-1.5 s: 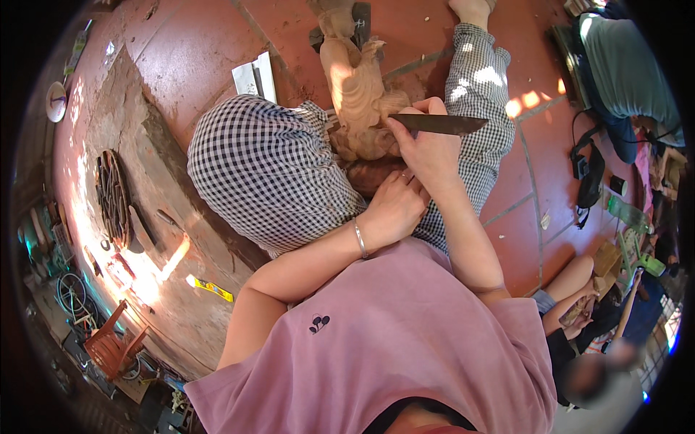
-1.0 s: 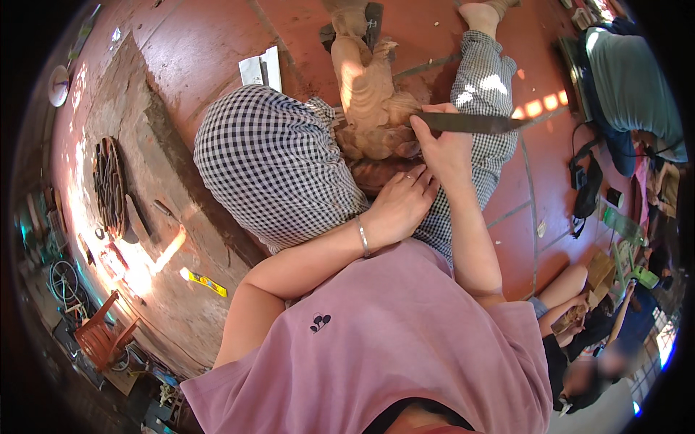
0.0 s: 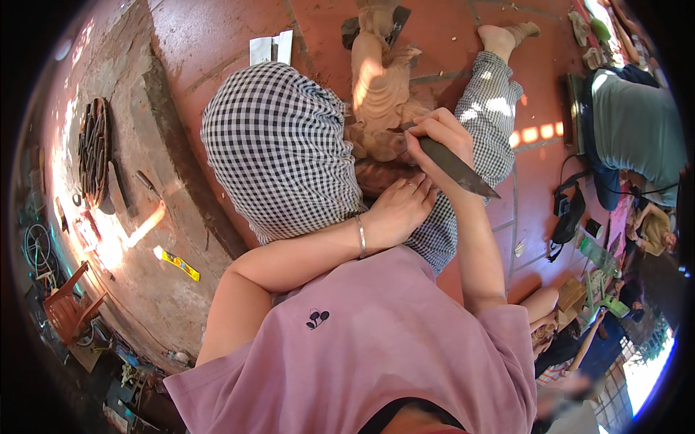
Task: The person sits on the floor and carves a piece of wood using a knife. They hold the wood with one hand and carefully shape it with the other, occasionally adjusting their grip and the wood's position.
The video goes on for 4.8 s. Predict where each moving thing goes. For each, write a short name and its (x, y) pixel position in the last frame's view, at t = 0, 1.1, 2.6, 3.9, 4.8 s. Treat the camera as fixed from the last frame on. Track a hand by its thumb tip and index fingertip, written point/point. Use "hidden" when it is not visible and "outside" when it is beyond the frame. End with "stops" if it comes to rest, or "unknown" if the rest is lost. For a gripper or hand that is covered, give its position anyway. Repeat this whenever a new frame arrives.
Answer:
flat steel carving knife: (451, 166) (457, 171) (431, 119) (429, 111) (449, 127)
left hand: (417, 213)/(431, 190) (417, 214)/(431, 187) (412, 217)/(432, 190) (394, 230)/(412, 201) (396, 51)/(392, 43)
right hand: (415, 138)/(420, 133) (418, 140)/(424, 137) (404, 123)/(425, 112) (408, 115)/(420, 107) (414, 117)/(428, 112)

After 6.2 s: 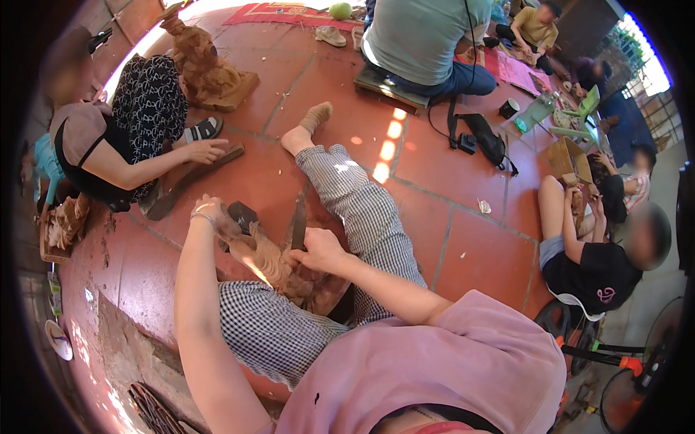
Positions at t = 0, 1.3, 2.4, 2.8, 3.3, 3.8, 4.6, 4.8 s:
flat steel carving knife: (299, 224) (315, 232) (305, 222) (297, 225) (297, 227) (307, 227) (316, 249) (319, 245)

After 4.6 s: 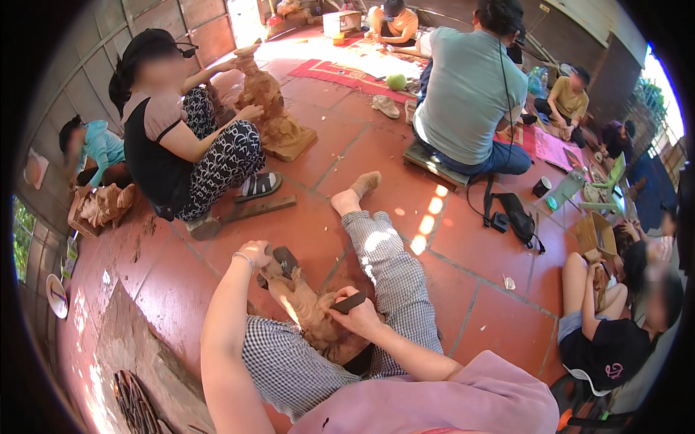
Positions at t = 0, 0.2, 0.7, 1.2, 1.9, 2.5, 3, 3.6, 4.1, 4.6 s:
flat steel carving knife: (350, 303) (353, 300) (352, 282) (340, 289) (328, 287) (333, 283) (345, 280) (367, 237) (224, 319) hidden
left hand: (268, 259)/(267, 250) (269, 260)/(267, 250) (269, 258)/(269, 250) (269, 258)/(268, 250) (265, 259)/(265, 243) (264, 259)/(264, 240) (268, 256)/(266, 248) (372, 226)/(366, 215) (214, 312)/(214, 314) (234, 313)/(238, 319)
right hand: (330, 308)/(337, 300) (328, 309)/(338, 295) (332, 302)/(337, 299) (329, 306)/(336, 288) (323, 308)/(337, 294) (326, 305)/(336, 294) (334, 298)/(343, 292) (358, 261)/(355, 268) (401, 268)/(406, 275) (397, 277)/(404, 283)

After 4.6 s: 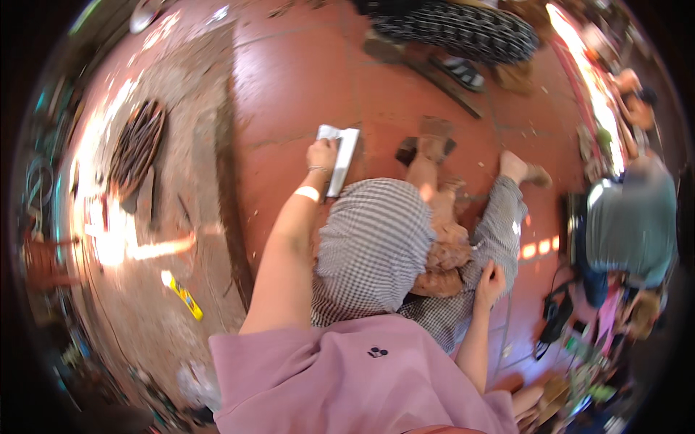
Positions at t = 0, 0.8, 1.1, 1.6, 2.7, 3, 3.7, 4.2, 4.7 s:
left hand: (333, 138)/(329, 146) (440, 142)/(445, 138) (425, 140)/(427, 133) (429, 145)/(429, 136) (430, 149)/(428, 141) (444, 141)/(436, 136) (442, 143)/(437, 137) (433, 143)/(430, 136) (430, 142)/(428, 136)
right hand: (492, 263)/(488, 272) (506, 399)/(505, 398) (520, 388)/(526, 387) (554, 339)/(556, 340) (459, 305)/(454, 306) (517, 336)/(512, 338) (565, 356)/(564, 368) (570, 354)/(571, 366) (553, 352)/(556, 358)

